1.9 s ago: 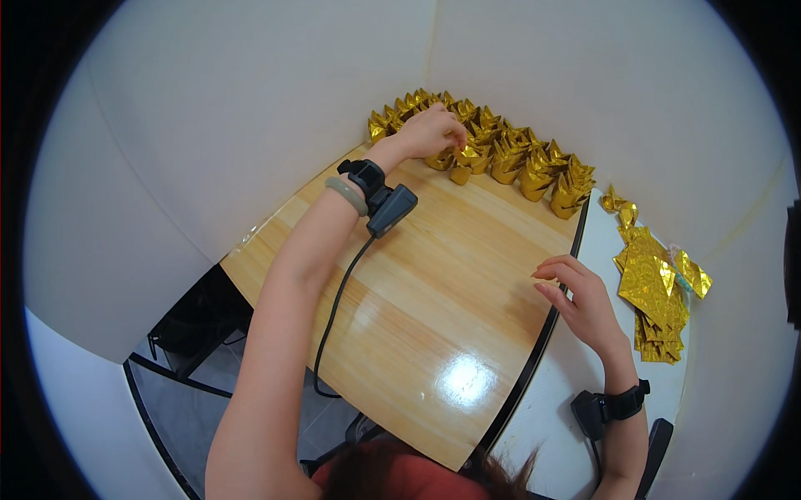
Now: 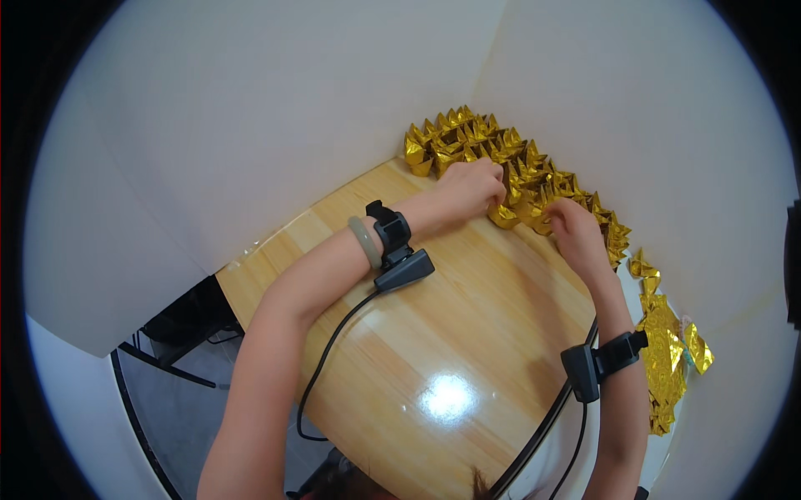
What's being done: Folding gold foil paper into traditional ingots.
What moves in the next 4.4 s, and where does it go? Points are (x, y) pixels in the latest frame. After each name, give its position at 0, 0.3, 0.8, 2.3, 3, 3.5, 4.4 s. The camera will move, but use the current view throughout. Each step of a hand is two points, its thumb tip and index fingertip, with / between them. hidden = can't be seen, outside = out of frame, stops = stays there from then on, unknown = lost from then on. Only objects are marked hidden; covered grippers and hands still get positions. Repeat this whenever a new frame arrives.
stack of gold foil ingots: (531, 207) (513, 205) (510, 202) (509, 213) (511, 214) (504, 207) (504, 207)
left hand: (490, 206)/(497, 207) (485, 199)/(494, 198) (485, 188)/(496, 179) (483, 210)/(490, 204) (510, 209)/(511, 201) (483, 165)/(490, 156) (450, 188)/(455, 195)
right hand: (555, 217)/(550, 213) (537, 211)/(534, 206) (548, 204)/(547, 198) (523, 228)/(532, 232) (523, 226)/(530, 227) (520, 224)/(530, 228) (493, 238)/(498, 230)

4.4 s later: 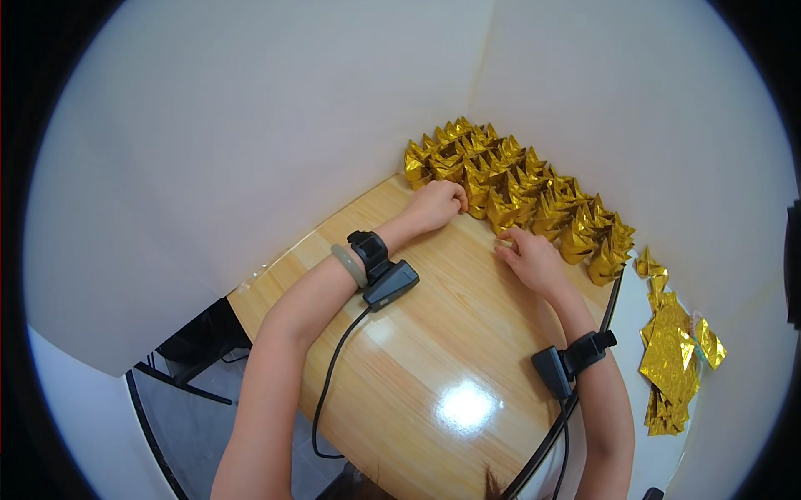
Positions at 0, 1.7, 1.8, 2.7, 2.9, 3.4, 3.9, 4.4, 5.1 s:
gold foil paper sheet: (670, 357) (670, 357) (670, 357) (670, 357) (670, 357) (670, 357) (642, 339) (527, 358) (518, 348)
left hand: (456, 202)/(461, 209) (433, 193)/(438, 199) (452, 197)/(457, 203) (492, 261)/(496, 255) (492, 258)/(496, 254) (485, 261)/(491, 258) (498, 261)/(503, 259) (520, 311)/(533, 301) (502, 337)/(523, 306)
right hand: (500, 250)/(505, 241) (646, 353)/(657, 341) (646, 354)/(658, 342) unknown

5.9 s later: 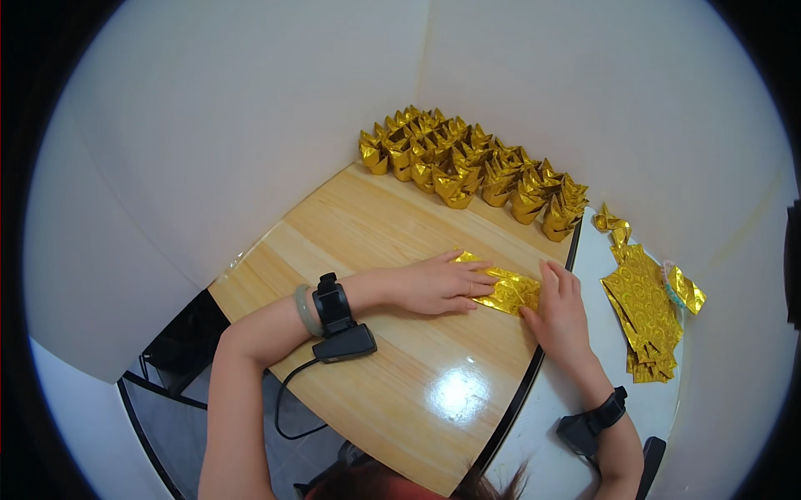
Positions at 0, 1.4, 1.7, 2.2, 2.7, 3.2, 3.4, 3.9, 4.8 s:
gold foil paper sheet: (501, 287) (492, 287) (493, 282) (493, 283) (488, 301) (481, 309) (483, 307) (490, 298) (490, 302)
left hand: (472, 308)/(494, 289) (469, 316)/(470, 308) (477, 317)/(485, 313) (467, 303)/(480, 307) (460, 312)/(483, 284) (454, 312)/(484, 294) (453, 313)/(486, 290) (464, 290)/(471, 283) (461, 313)/(486, 286)
right hand: (523, 310)/(544, 264) (512, 319)/(512, 288) (508, 328)/(514, 285) (492, 380)/(512, 303) (505, 369)/(496, 321) (515, 317)/(519, 296) (511, 310)/(516, 288) (528, 304)/(522, 297) (500, 351)/(530, 289)

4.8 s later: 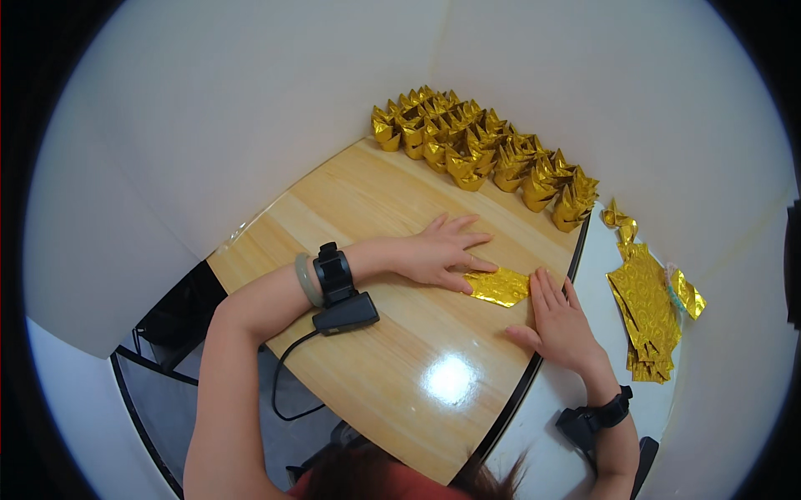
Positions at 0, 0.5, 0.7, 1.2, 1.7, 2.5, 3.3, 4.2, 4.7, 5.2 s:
gold foil paper sheet: (498, 286) (499, 294) (492, 300) (492, 301) (495, 296) (493, 296) (498, 313) (496, 303) (485, 297) (482, 304)
left hand: (467, 296)/(493, 270) (463, 314)/(498, 274) (456, 321)/(494, 278) (462, 327)/(491, 287) (483, 298)/(478, 288) (485, 299)/(486, 293) (482, 308)/(493, 297) (499, 284)/(498, 276) (484, 285)/(479, 279) (471, 298)/(476, 287)
right hand: (504, 338)/(537, 277) (509, 333)/(537, 276) (512, 324)/(527, 277) (508, 325)/(515, 303) (520, 304)/(516, 288) (489, 358)/(509, 288) (518, 352)/(513, 308) (504, 304)/(514, 292) (502, 310)/(507, 297) (510, 309)/(508, 294)

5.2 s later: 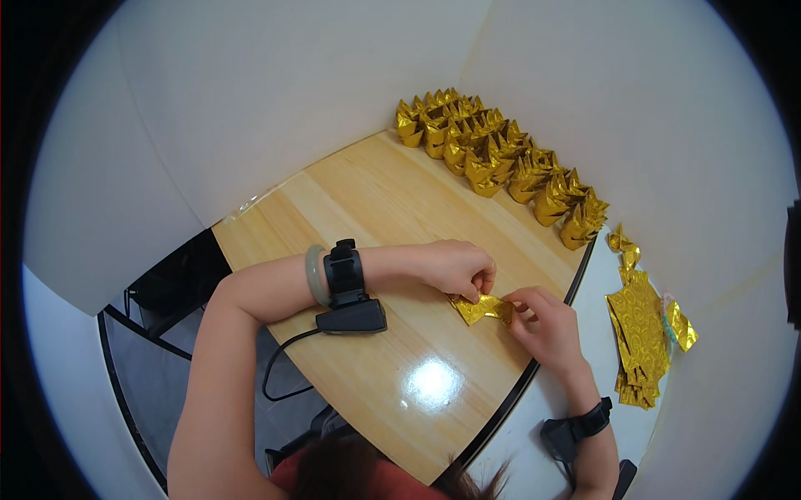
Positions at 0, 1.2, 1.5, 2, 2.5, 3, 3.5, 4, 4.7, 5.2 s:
gold foil paper sheet: (483, 309) (520, 289) (498, 298) (497, 315) (504, 322) (490, 320) (488, 319) (490, 318) (515, 292) (515, 288)
left hand: (473, 301)/(479, 291) (515, 295)/(512, 281) (491, 281)/(500, 278) (470, 303)/(483, 297) (472, 320)/(486, 309) (472, 322)/(495, 308) (473, 320)/(493, 307) (472, 320)/(494, 305) (507, 295)/(507, 293) (513, 283)/(512, 275)
right hand: (510, 317)/(511, 302) (518, 300)/(539, 269) (524, 311)/(514, 294) (539, 331)/(528, 324) (521, 325)/(528, 308) (515, 324)/(517, 318) (510, 331)/(512, 325) (503, 322)/(520, 304) (530, 296)/(523, 304) (530, 294)/(529, 296)

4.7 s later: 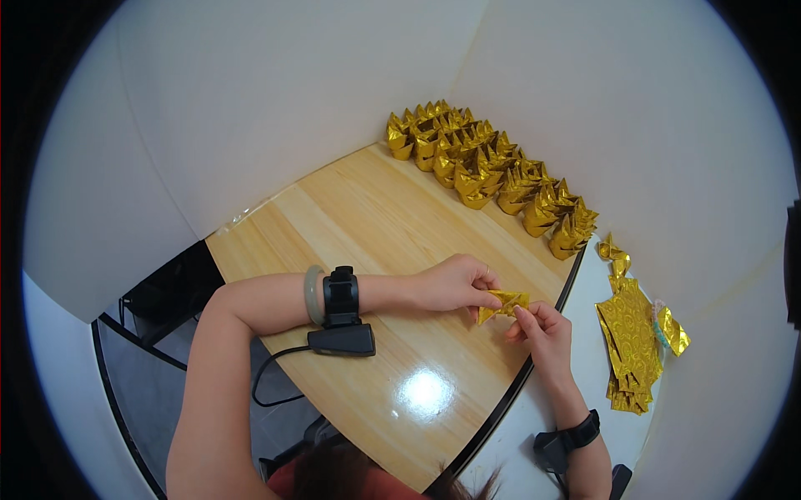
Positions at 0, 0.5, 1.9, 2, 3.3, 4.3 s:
gold foil paper sheet: (504, 304) (504, 300) (511, 325) (510, 327) (523, 293) (505, 212)
left hand: (496, 306)/(496, 305) (501, 294)/(500, 287) (497, 305)/(508, 287) (495, 310)/(510, 295) (490, 310)/(504, 290) (476, 342)/(501, 317)
right hand: (519, 307)/(512, 315) (519, 306)/(518, 307) (530, 303)/(513, 297) (524, 307)/(507, 303) (538, 309)/(540, 302) (581, 255)/(584, 242)

